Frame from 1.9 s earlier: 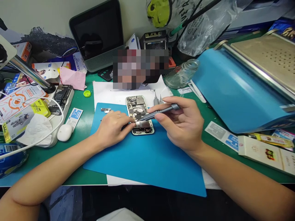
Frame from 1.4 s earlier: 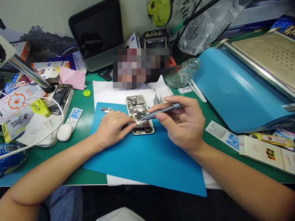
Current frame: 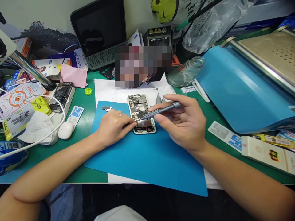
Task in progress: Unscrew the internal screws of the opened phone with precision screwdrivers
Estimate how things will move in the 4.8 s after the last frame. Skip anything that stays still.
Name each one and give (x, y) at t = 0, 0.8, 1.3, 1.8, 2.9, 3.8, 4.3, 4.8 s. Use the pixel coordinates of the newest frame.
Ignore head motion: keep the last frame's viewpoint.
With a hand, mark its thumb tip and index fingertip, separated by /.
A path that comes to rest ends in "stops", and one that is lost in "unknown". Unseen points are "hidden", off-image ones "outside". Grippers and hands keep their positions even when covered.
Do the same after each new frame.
gray precision screwdriver: (159, 112) (159, 110) (159, 110) (159, 109) (152, 117) (143, 123) stops
left hand: (136, 123)/(132, 125) (136, 122)/(133, 122) (136, 123)/(133, 121) (136, 123)/(132, 123) (132, 121)/(129, 121) stops
right hand: (153, 117)/(163, 98) (152, 114)/(163, 96) (152, 114)/(163, 96) (153, 114)/(163, 96) (147, 123)/(156, 105) (143, 126)/(142, 115) (147, 123)/(139, 114) (147, 122)/(139, 114)

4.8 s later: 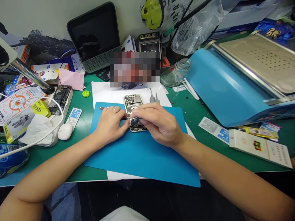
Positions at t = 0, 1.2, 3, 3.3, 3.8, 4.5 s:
gray precision screwdriver: (136, 120) (134, 120) (161, 96) (161, 93) (159, 98) (133, 153)
left hand: (127, 119)/(125, 120) (128, 119)/(125, 121) outside (164, 193)/(163, 150) (158, 184)/(158, 145) (157, 183)/(155, 149)
right hand: (141, 120)/(132, 112) (138, 121)/(130, 116) (165, 92)/(167, 75) (166, 90)/(167, 74) (163, 95)/(157, 84) (135, 156)/(124, 154)

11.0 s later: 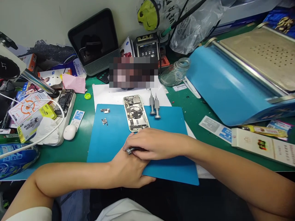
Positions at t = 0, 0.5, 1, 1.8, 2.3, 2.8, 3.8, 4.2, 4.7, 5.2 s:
gray precision screwdriver: (134, 149) (134, 149) (135, 149) (134, 149) (135, 150) (143, 150) stops
right hand: (133, 154)/(128, 155) (132, 156)/(128, 154) (133, 154)/(127, 155) (131, 154)/(126, 154) (132, 154)/(127, 154) (137, 159)/(134, 162) (137, 157)/(137, 162) (138, 160)/(134, 163) (138, 161)/(134, 163) (138, 159)/(139, 163)

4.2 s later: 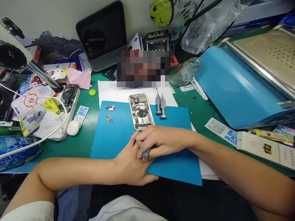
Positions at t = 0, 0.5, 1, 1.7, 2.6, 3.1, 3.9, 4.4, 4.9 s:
gray precision screwdriver: (150, 150) (150, 150) (150, 147) (151, 147) (150, 145) (149, 147) (149, 146) (148, 145) (145, 145)
right hand: (143, 157)/(138, 161) (143, 158)/(138, 161) (143, 156)/(143, 160) (144, 152)/(154, 157) (144, 150)/(146, 157) (144, 152)/(141, 159) (142, 153)/(142, 158) (142, 151)/(142, 157) (139, 146)/(142, 149)

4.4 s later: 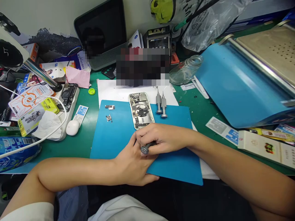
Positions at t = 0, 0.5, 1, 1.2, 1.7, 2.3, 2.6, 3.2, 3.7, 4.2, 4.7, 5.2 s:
gray precision screwdriver: (149, 145) (145, 145) (138, 128) (131, 124) (129, 121) (124, 118) (123, 116) (124, 115) (128, 114) stops
right hand: (142, 151)/(142, 157) (139, 147)/(142, 149) (131, 129)/(127, 128) (128, 129)/(126, 126) (128, 127)/(121, 124) (128, 129)/(120, 124) (127, 127)/(120, 124) (128, 130)/(123, 130) (128, 127)/(124, 128) (136, 111)/(134, 99) (140, 104)/(138, 91) (155, 94)/(144, 90)

